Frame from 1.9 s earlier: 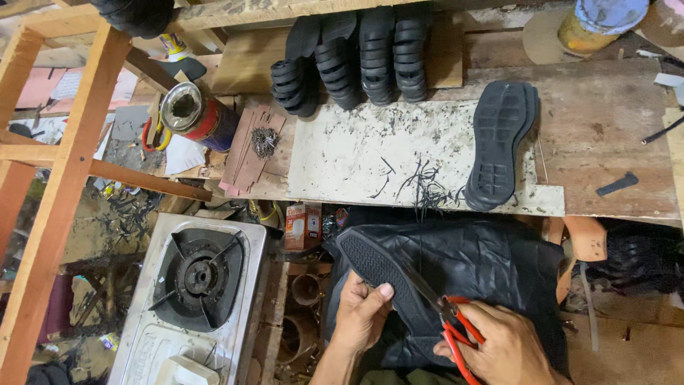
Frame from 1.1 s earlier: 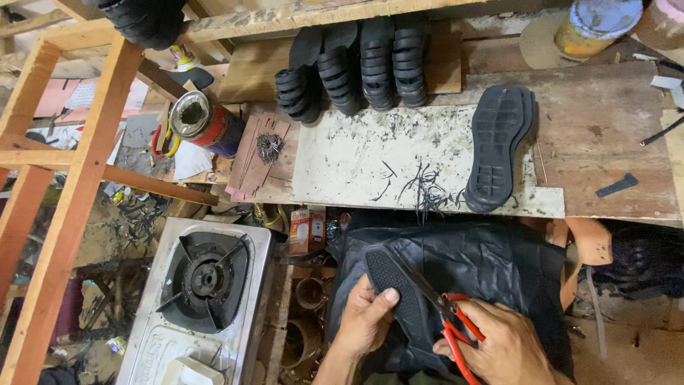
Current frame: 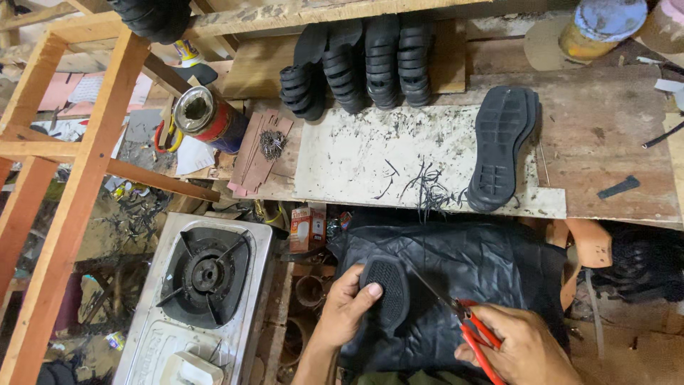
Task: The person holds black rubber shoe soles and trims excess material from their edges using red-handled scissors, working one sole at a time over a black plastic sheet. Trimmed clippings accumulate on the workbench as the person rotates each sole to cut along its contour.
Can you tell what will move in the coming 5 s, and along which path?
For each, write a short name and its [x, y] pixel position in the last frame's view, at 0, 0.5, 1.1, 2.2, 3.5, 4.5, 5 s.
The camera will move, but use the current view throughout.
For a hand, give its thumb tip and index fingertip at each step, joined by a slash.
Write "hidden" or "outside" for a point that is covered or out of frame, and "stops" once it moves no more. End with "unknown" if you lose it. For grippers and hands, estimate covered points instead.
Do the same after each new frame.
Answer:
black rubber shoe sole: [390, 298] [390, 306] [395, 315] [340, 261] [351, 272] [369, 278] [380, 288]
red-handled scissors: [461, 312] [472, 323] [474, 328] [455, 301] [457, 326] [464, 332] [456, 334]
left hand: [378, 286]/[384, 275] [380, 299]/[386, 293] [385, 311]/[392, 305] [363, 279]/[358, 254] [368, 295]/[362, 269] [362, 283]/[360, 258] [371, 291]/[368, 266]
right hand: [458, 355]/[463, 312] [479, 373]/[473, 319] [488, 380]/[485, 339] [445, 340]/[453, 296] [460, 370]/[460, 324] [470, 375]/[468, 335] [463, 376]/[457, 330]

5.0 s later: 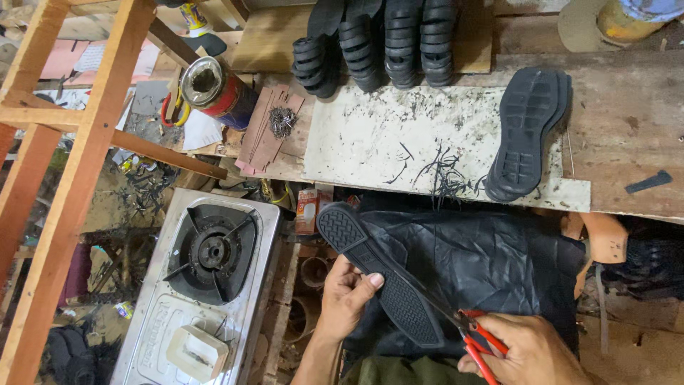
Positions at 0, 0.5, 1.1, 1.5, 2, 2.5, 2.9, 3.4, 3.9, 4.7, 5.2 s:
black rubber shoe sole: [387, 275] [391, 279] [393, 279] [416, 292] [414, 296] [417, 300] [401, 281] [412, 297] [392, 288] [399, 293] [401, 298]
red-handled scissors: [462, 324] [462, 324] [466, 326] [464, 321] [461, 321] [453, 305] [469, 294] [440, 290] [465, 302] [469, 311] [493, 318]
left hand: [378, 277]/[375, 252] [382, 279]/[379, 252] [381, 278]/[382, 253] [406, 289]/[406, 268] [397, 272]/[396, 246] [398, 277]/[397, 245] [370, 257]/[373, 242] [389, 275]/[394, 254] [380, 277]/[388, 258] [387, 295]/[398, 271] [385, 302]/[400, 274]
right hand: [466, 365]/[463, 320] [467, 365]/[463, 324] [467, 363]/[467, 338] [465, 355]/[467, 327] [460, 343]/[454, 318] [459, 327]/[460, 311] [460, 326]/[471, 294] [426, 332]/[439, 283] [464, 347]/[468, 299] [468, 359]/[473, 306] [502, 367]/[512, 330]

